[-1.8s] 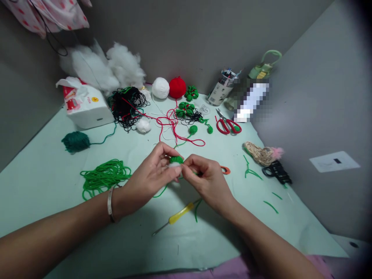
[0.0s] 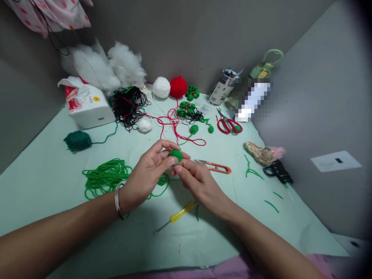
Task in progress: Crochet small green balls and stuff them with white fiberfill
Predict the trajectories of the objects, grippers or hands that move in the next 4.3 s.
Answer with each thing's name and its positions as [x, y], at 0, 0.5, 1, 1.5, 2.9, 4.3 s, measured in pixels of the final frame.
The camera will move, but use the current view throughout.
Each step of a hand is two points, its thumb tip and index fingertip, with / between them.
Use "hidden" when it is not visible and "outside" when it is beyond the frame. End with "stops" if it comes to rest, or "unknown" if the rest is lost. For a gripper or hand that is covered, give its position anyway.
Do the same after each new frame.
small green crocheted ball: [176, 156] [160, 144] [167, 149] [171, 153] [171, 153] [175, 154]
yellow-handled crochet hook: [181, 212] [190, 204] [200, 195] [197, 188] [197, 176] [187, 168]
left hand: [179, 155]/[177, 150] [164, 145]/[163, 141] [175, 152]/[171, 148] [178, 156]/[176, 151] [174, 158]/[176, 149] [180, 155]/[182, 153]
right hand: [175, 165]/[174, 178] [178, 214]/[176, 224] [182, 169]/[177, 180] [179, 164]/[173, 178] [183, 161]/[183, 171] [181, 165]/[182, 179]

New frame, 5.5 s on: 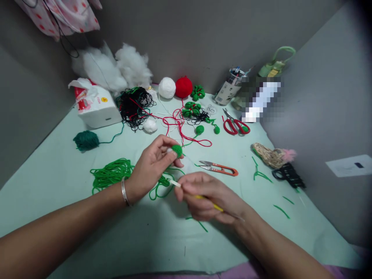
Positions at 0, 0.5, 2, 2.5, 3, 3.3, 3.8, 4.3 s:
small green crocheted ball: [177, 150] [184, 163] [177, 159] [179, 159] [182, 161] [177, 151] [174, 146] [179, 150]
yellow-handled crochet hook: [208, 202] [202, 167] [207, 190] [209, 188] [185, 176] [213, 221] [208, 188] [208, 187]
left hand: [180, 151]/[178, 148] [182, 167]/[189, 163] [184, 162]/[182, 159] [184, 162]/[183, 160] [182, 164]/[186, 163] [178, 151]/[184, 150] [179, 148]/[179, 144] [183, 154]/[183, 149]
right hand: [182, 184]/[181, 201] [187, 163]/[196, 172] [189, 170]/[189, 182] [191, 165]/[190, 177] [183, 181]/[183, 190] [181, 209]/[181, 226] [192, 162]/[189, 176] [191, 163]/[188, 176]

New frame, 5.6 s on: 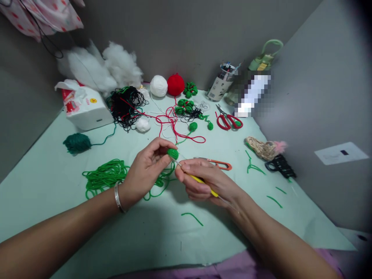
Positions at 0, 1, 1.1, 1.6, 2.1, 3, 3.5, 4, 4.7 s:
small green crocheted ball: [173, 154] [177, 156] [176, 157] [173, 156] [174, 156] [188, 145] [179, 148] [194, 138] [182, 151]
yellow-handled crochet hook: [203, 184] [195, 196] stops
tuft of white fiberfill: [172, 164] [172, 164] [172, 164] [172, 164] [172, 164] [172, 164] [176, 160] [156, 142] [145, 121]
left hand: [172, 152]/[172, 149] [181, 161]/[178, 153] [181, 160]/[178, 153] [179, 157]/[179, 154] [181, 162]/[180, 157] [174, 162]/[176, 157] [175, 158]/[174, 166] [167, 144]/[147, 150] [138, 121]/[128, 126]
right hand: [178, 171]/[179, 190] [175, 159]/[185, 170] [176, 161]/[184, 169] [191, 156]/[197, 164] [179, 163]/[180, 172] [190, 148]/[194, 159] [175, 161]/[183, 168] [187, 149]/[194, 158] [181, 150]/[184, 168]

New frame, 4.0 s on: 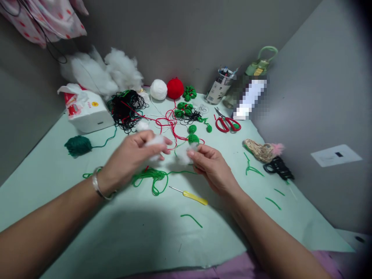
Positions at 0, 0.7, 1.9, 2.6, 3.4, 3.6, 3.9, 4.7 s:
small green crocheted ball: [193, 140] [181, 153] [183, 159] [180, 163] [180, 157] [179, 157] [173, 162] [173, 160]
tuft of white fiberfill: [157, 144] [146, 124] [124, 142] stops
small wad of white fiberfill: hidden hidden [174, 162] [169, 164] [174, 163] [171, 163] [166, 162] [165, 165]
left hand: [167, 146]/[148, 152] [139, 124]/[130, 129] [179, 161]/[173, 162] [180, 160]/[172, 160] [178, 161]/[177, 163] [179, 162]/[175, 161] [175, 163]/[171, 157] [176, 162]/[168, 160]
right hand: [187, 151]/[193, 160] [181, 152]/[184, 170] [181, 161]/[193, 176] [177, 170]/[190, 181] [180, 164]/[184, 179] [178, 166]/[184, 180] [173, 173]/[176, 185] [172, 168]/[180, 180]

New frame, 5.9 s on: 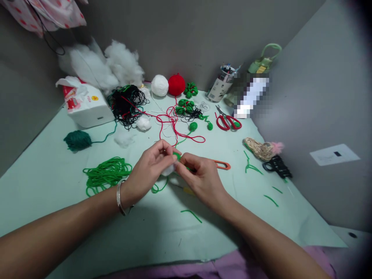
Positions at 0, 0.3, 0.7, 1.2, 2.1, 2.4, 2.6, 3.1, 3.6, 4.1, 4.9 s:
small green crocheted ball: [177, 156] [175, 156] [174, 157] [172, 157] [175, 159] [174, 157] [174, 157] [175, 161] [176, 159] [174, 159] [174, 169]
small wad of white fiberfill: [169, 167] [171, 169] [168, 170] [167, 167] [168, 165] [174, 165] [174, 168] [170, 170] [172, 166] [166, 166] [166, 181]
left hand: [179, 156]/[171, 158] [180, 159]/[173, 155] [177, 159]/[173, 156] [177, 157]/[169, 155] [176, 161]/[172, 156] [181, 162]/[175, 156] [181, 159]/[175, 155] [176, 161]/[171, 157] [180, 161]/[173, 158] [178, 159]/[175, 154] [176, 174]/[169, 169]
right hand: [177, 164]/[188, 176] [179, 163]/[185, 174] [180, 165]/[184, 176] [175, 166]/[181, 170] [174, 168]/[179, 178] [178, 160]/[188, 171] [180, 160]/[187, 171] [176, 168]/[185, 175] [177, 164]/[183, 173] [180, 164]/[184, 174] [173, 179]/[178, 182]

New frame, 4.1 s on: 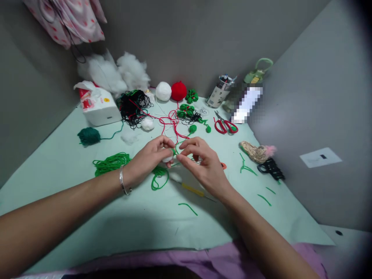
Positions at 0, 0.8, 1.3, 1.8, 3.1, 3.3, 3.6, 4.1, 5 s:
small green crocheted ball: [174, 153] [174, 160] [176, 159] [174, 162] [174, 155] [174, 155] [170, 156] [170, 157] [171, 160]
small wad of white fiberfill: [167, 158] [167, 169] hidden hidden [175, 161] [174, 163] [170, 165] [171, 166] [170, 162]
left hand: [178, 153]/[175, 149] [176, 163]/[170, 159] [180, 163]/[175, 157] [178, 166]/[172, 160] [182, 165]/[175, 152] [177, 159]/[173, 151] [174, 160]/[168, 152] [175, 159]/[169, 156] [172, 156]/[168, 162]
right hand: [179, 157]/[182, 166] [173, 168]/[177, 171] [177, 161]/[183, 168] [172, 165]/[177, 174] [175, 158]/[184, 171] [174, 159]/[182, 170] [171, 163]/[177, 175] [172, 161]/[178, 171] [174, 163]/[180, 172]

